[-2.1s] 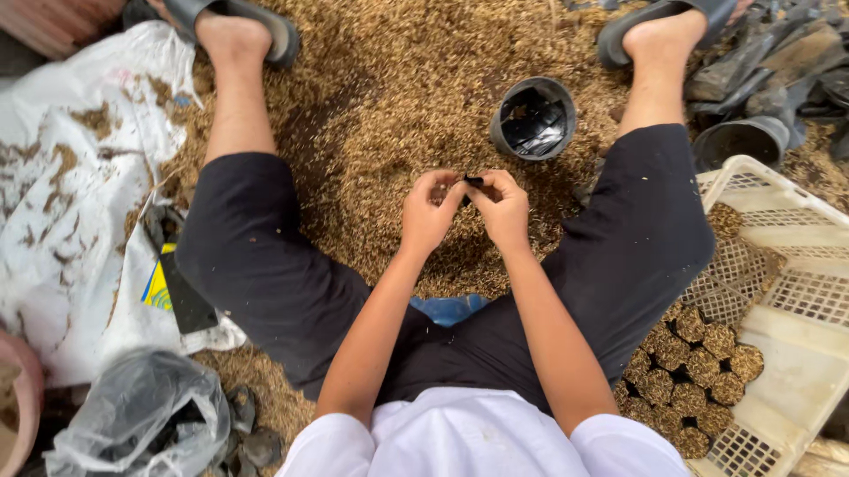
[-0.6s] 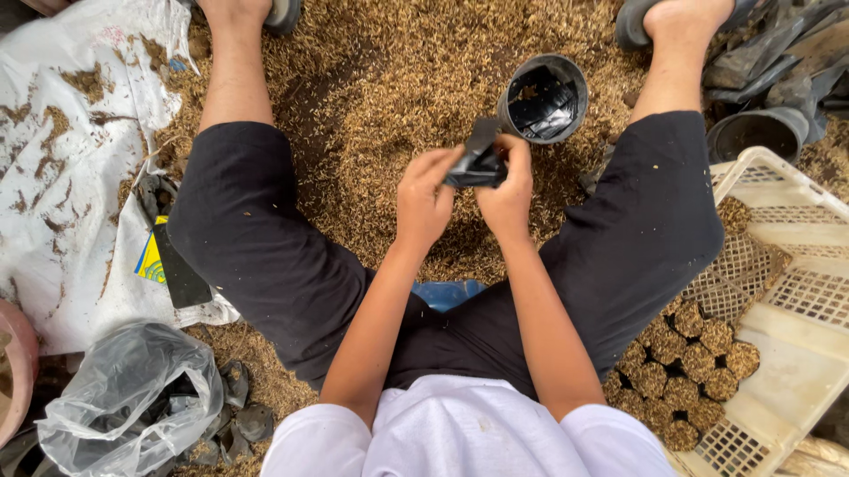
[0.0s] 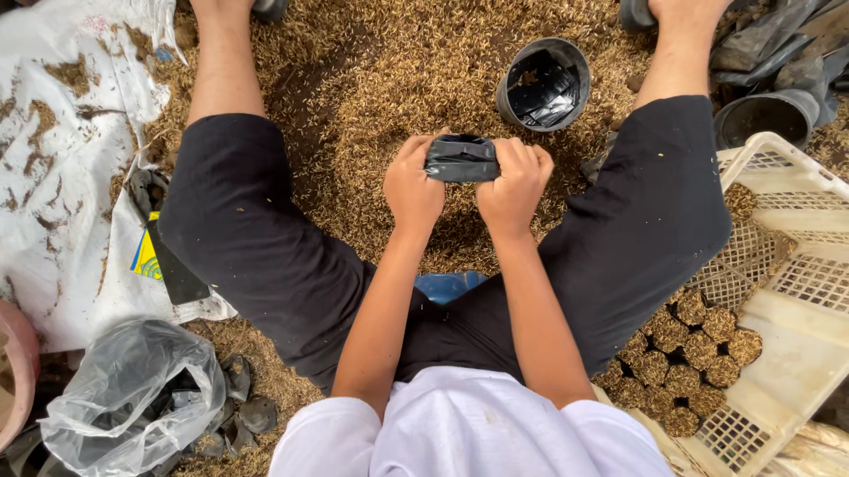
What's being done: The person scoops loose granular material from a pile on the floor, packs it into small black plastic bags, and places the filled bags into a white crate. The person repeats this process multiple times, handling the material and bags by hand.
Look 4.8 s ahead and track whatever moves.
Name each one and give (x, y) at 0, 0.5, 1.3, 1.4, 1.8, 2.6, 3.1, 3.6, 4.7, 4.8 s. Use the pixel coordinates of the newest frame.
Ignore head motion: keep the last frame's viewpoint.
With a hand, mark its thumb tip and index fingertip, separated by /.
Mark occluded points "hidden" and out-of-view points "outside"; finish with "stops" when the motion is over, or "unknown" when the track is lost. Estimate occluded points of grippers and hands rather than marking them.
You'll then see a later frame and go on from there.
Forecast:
small black plastic bag: (462, 158) (452, 161) (452, 186) (439, 186) (385, 155) (426, 167) (419, 166) (423, 174) (434, 179) (435, 180)
left hand: (436, 151)/(443, 129) (449, 159)/(435, 131) (428, 177)/(430, 164) (413, 175)/(416, 165) (365, 154)/(367, 147) (413, 181)/(412, 153) (405, 183)/(399, 156) (418, 180)/(416, 156) (417, 180)/(432, 169) (417, 181)/(434, 163)
right hand: (488, 156)/(486, 150) (474, 177)/(483, 157) (470, 182)/(463, 158) (450, 192)/(452, 156) (409, 193)/(416, 138) (440, 127)/(433, 132) (427, 164)/(437, 158) (427, 192)/(430, 186) (484, 137)/(484, 119) (488, 174)/(491, 157)

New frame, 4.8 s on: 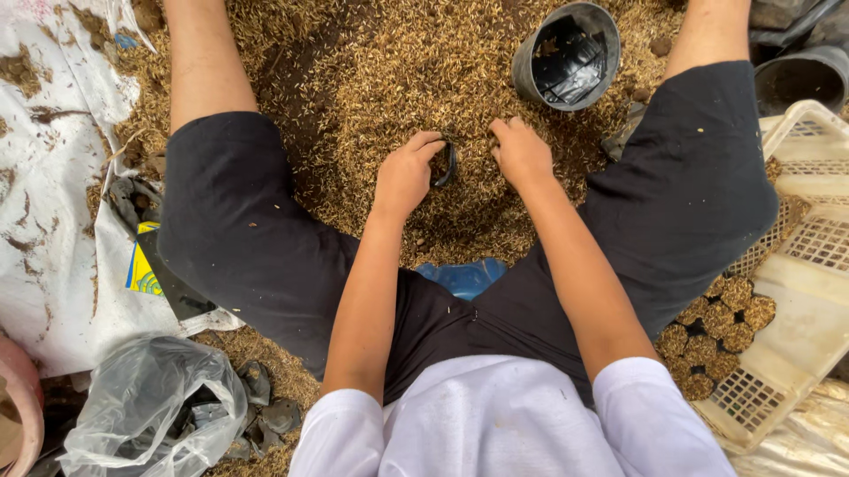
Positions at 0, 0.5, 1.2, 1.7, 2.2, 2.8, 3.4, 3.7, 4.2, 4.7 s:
small black plastic bag: (442, 162) (370, 127) (432, 142) (436, 143) (430, 141) (429, 142) (427, 139) (429, 143) (426, 140) (423, 139)
left hand: (422, 164)/(440, 143) (360, 145)/(353, 106) (417, 148)/(416, 129) (425, 141)/(416, 122) (428, 135)/(419, 124) (421, 124)/(416, 117) (416, 117)/(420, 102) (425, 133)/(412, 116) (410, 139)/(404, 123) (395, 126)/(379, 129)
right hand: (496, 150)/(497, 131) (412, 183)/(416, 125) (475, 159)/(472, 132) (455, 105)/(460, 95) (471, 137)/(458, 130) (480, 141)/(493, 128) (433, 157)/(428, 132) (462, 169)/(458, 132) (442, 151)/(437, 131) (492, 149)/(511, 141)

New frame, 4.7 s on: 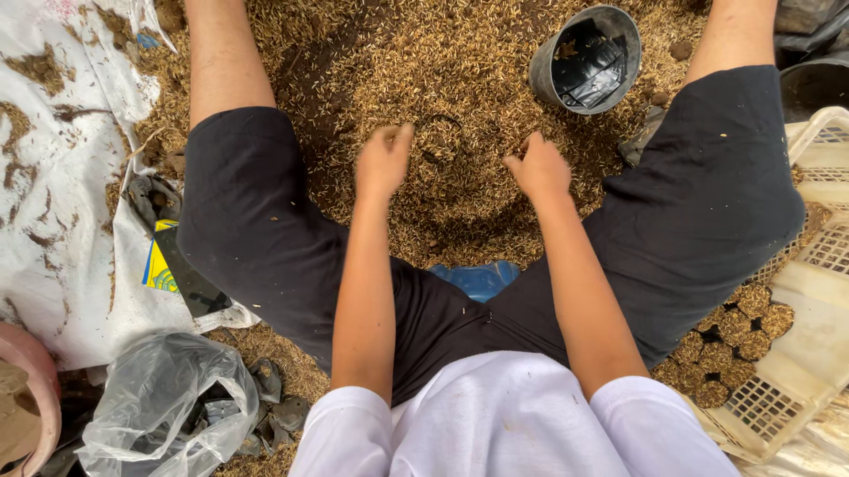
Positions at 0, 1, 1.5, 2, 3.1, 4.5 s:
left hand: (409, 127)/(393, 130) (444, 144)/(440, 135) (391, 147)/(358, 136) (417, 191)/(381, 162) (421, 133)/(412, 102) (436, 139)/(429, 147)
right hand: (506, 152)/(525, 143) (496, 143)/(491, 148) (520, 64)/(528, 79) (479, 190)/(505, 169) (499, 69)/(516, 44) (454, 190)/(449, 147)

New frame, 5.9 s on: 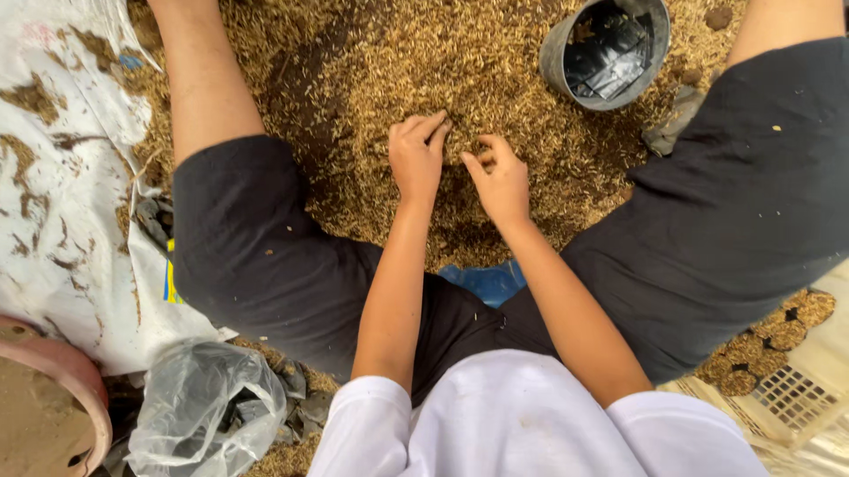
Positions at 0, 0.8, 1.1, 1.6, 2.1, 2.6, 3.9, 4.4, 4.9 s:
small black plastic bag: (455, 139) (445, 147) (445, 147) (445, 147) (445, 147) (441, 137) (450, 129) (450, 129) (436, 139)
left hand: (444, 126)/(439, 114) outside outside outside (469, 305)/(518, 288) (435, 132)/(432, 153) (428, 114)/(425, 107) (456, 110)/(457, 104) (425, 122)/(421, 141)
right hand: (466, 149)/(475, 136) (480, 165)/(481, 160) (547, 80)/(542, 64) (498, 168)/(495, 146) (508, 130)/(502, 111) (476, 161)/(451, 129) (474, 118)/(465, 94) (455, 166)/(457, 123) (439, 188)/(442, 130)

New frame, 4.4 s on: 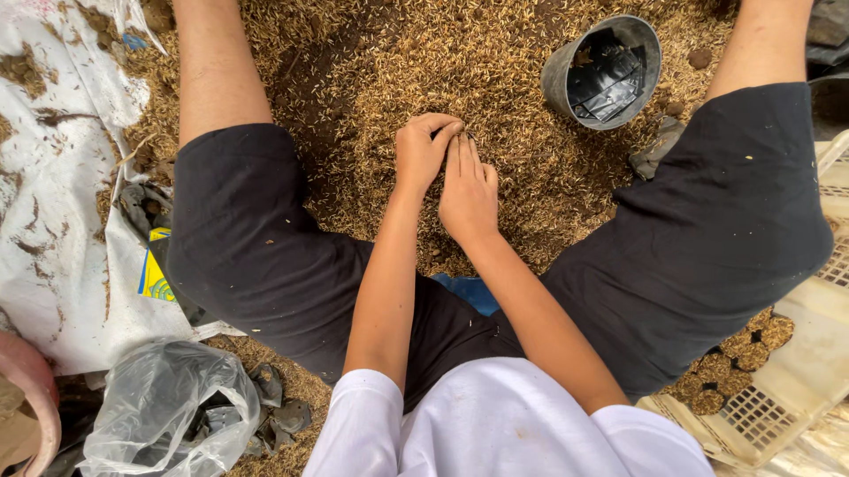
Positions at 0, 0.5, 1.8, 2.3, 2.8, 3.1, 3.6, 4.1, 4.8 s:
small black plastic bag: (450, 140) (435, 149) (450, 139) (458, 145) (460, 145) (444, 152) (427, 154) (592, 97) (697, 217)
left hand: (457, 124)/(457, 118) (426, 132)/(419, 151) (434, 132)/(424, 150) (442, 129)/(440, 143) (442, 141)/(442, 156) (438, 142)/(432, 156) (421, 142)/(411, 131) (290, 116)/(304, 103) (289, 133)/(293, 124)
right hand: (452, 177)/(457, 136) (435, 197)/(443, 140) (483, 129)/(464, 117) (472, 170)/(463, 124) (459, 182)/(485, 120) (441, 195)/(446, 134) (436, 131)/(433, 131) (630, 87)/(624, 75) (738, 211)/(716, 216)

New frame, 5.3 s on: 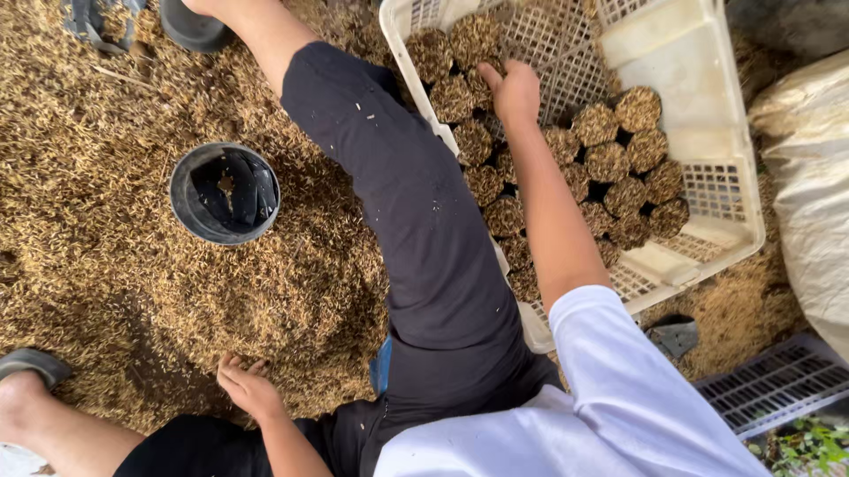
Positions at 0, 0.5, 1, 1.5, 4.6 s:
left hand: (224, 367)/(229, 352) (233, 350)/(235, 336) (239, 353)/(241, 339) (249, 334)/(242, 335) outside
right hand: (474, 57)/(499, 82) (503, 89)/(519, 46) (499, 88)/(479, 66) (510, 87)/(497, 59) unknown

